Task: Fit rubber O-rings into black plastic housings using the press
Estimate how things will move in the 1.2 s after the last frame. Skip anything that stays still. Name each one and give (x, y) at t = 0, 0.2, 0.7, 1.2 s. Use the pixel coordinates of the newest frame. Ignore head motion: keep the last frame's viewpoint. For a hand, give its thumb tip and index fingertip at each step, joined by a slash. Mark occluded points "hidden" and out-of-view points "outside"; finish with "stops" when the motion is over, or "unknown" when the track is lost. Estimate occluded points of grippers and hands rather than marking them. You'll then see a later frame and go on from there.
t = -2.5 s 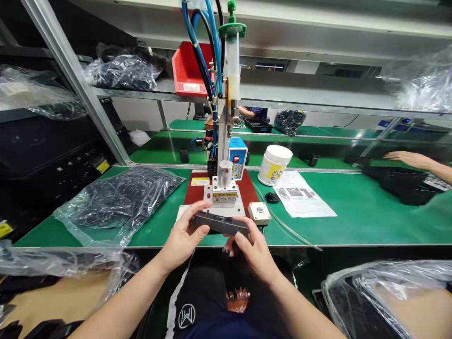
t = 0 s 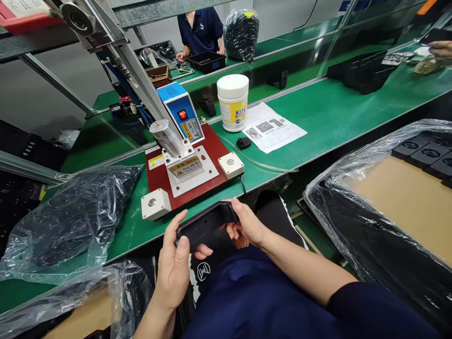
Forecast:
black plastic housing with ribbed face: (206, 224) (203, 214) (156, 139) (157, 122)
right hand: (230, 197)/(218, 210) (226, 203)/(218, 197) (179, 145)/(174, 126) (170, 127)/(169, 116)

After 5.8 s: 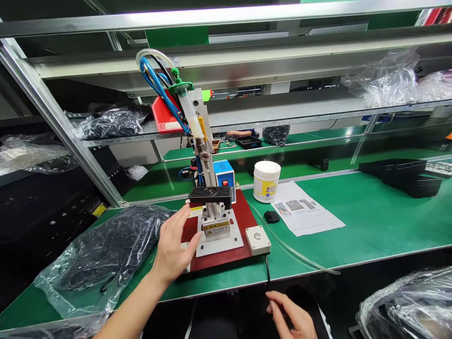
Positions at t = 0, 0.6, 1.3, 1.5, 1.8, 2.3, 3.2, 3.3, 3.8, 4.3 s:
left hand: (197, 234)/(192, 213) (181, 267)/(181, 254) (176, 263)/(170, 247) stops

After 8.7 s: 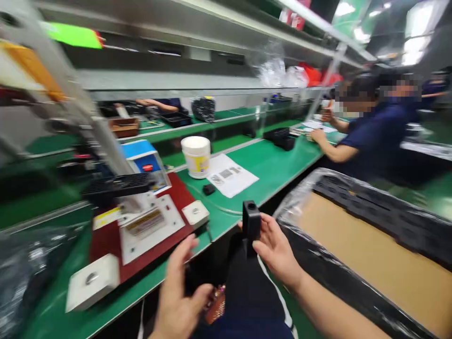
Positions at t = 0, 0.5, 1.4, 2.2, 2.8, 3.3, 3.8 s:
black plastic housing with ribbed face: (119, 187) (119, 187) (119, 187) (116, 188) (114, 187) (113, 187) (103, 182)
black plastic cover shell: (251, 226) (164, 261) (113, 175) (113, 175) (112, 175) (110, 175) (98, 168)
right hand: (255, 244)/(255, 218) (169, 279)/(176, 221) (127, 181)/(123, 170) (130, 170)/(127, 182) (134, 171)/(129, 181) (132, 169)/(130, 180) (122, 161)/(120, 174)

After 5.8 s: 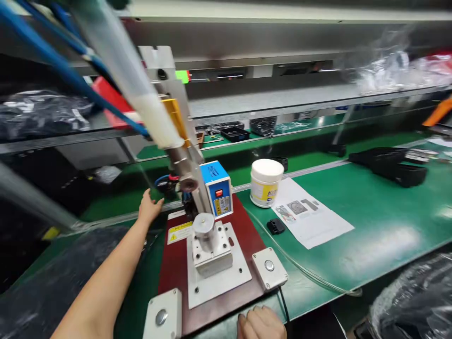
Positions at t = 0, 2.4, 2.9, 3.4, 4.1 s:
black plastic housing with ribbed face: hidden hidden hidden outside (205, 217)

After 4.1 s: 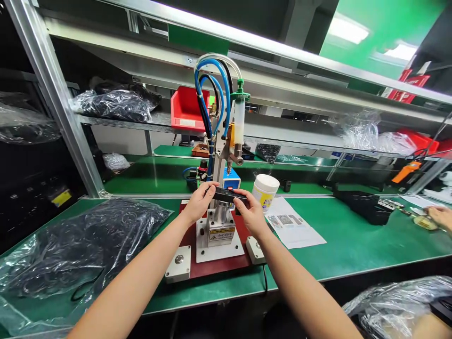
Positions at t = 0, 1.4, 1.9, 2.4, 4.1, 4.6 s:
thin black rubber O-ring: hidden (79, 275) (70, 286) (206, 193) (219, 197) (219, 197)
left hand: (216, 186)/(220, 186) (79, 292)/(77, 289) (68, 291)/(54, 294) (205, 197)/(208, 193) (181, 274)/(190, 256) unknown

